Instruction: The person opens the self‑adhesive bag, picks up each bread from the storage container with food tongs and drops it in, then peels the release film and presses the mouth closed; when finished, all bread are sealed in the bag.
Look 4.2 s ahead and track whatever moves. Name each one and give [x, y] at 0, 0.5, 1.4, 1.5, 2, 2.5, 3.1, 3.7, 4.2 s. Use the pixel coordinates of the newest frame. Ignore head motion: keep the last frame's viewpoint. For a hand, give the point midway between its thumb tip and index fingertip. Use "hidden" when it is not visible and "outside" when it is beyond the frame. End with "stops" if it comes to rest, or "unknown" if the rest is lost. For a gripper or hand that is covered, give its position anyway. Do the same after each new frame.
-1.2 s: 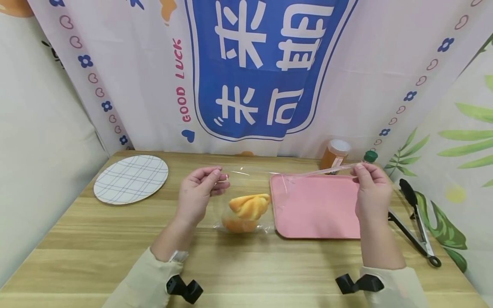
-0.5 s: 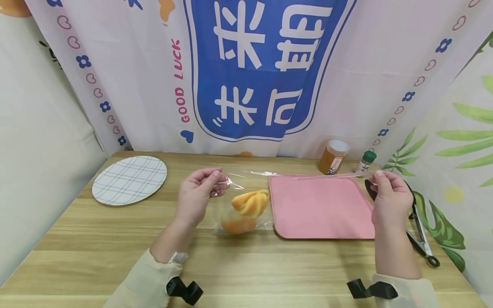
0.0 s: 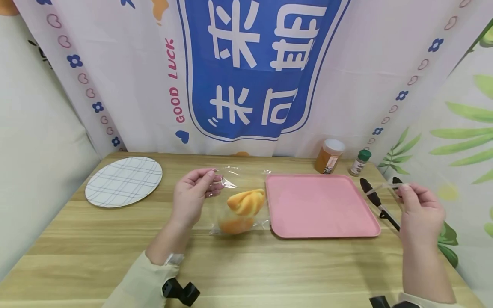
thin translucent release film strip: [384, 186] [407, 223] [317, 258] [314, 260] [318, 259] stops
left hand: [210, 172] [210, 171] [209, 172] [209, 172] [209, 172] [208, 172] [208, 180] [203, 183] [203, 181]
right hand: [395, 185] [415, 220] [311, 258] [306, 260] [308, 239] [275, 195] [270, 186] stops

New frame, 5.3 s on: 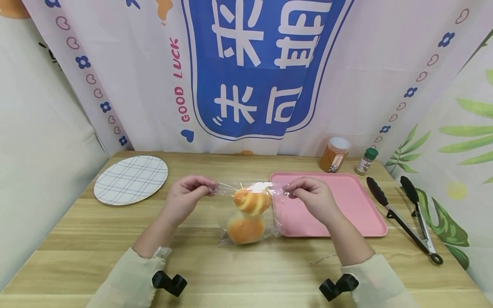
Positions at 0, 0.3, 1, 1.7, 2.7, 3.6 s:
left hand: [205, 186] [207, 188] [208, 189] [213, 191] [229, 191] unknown

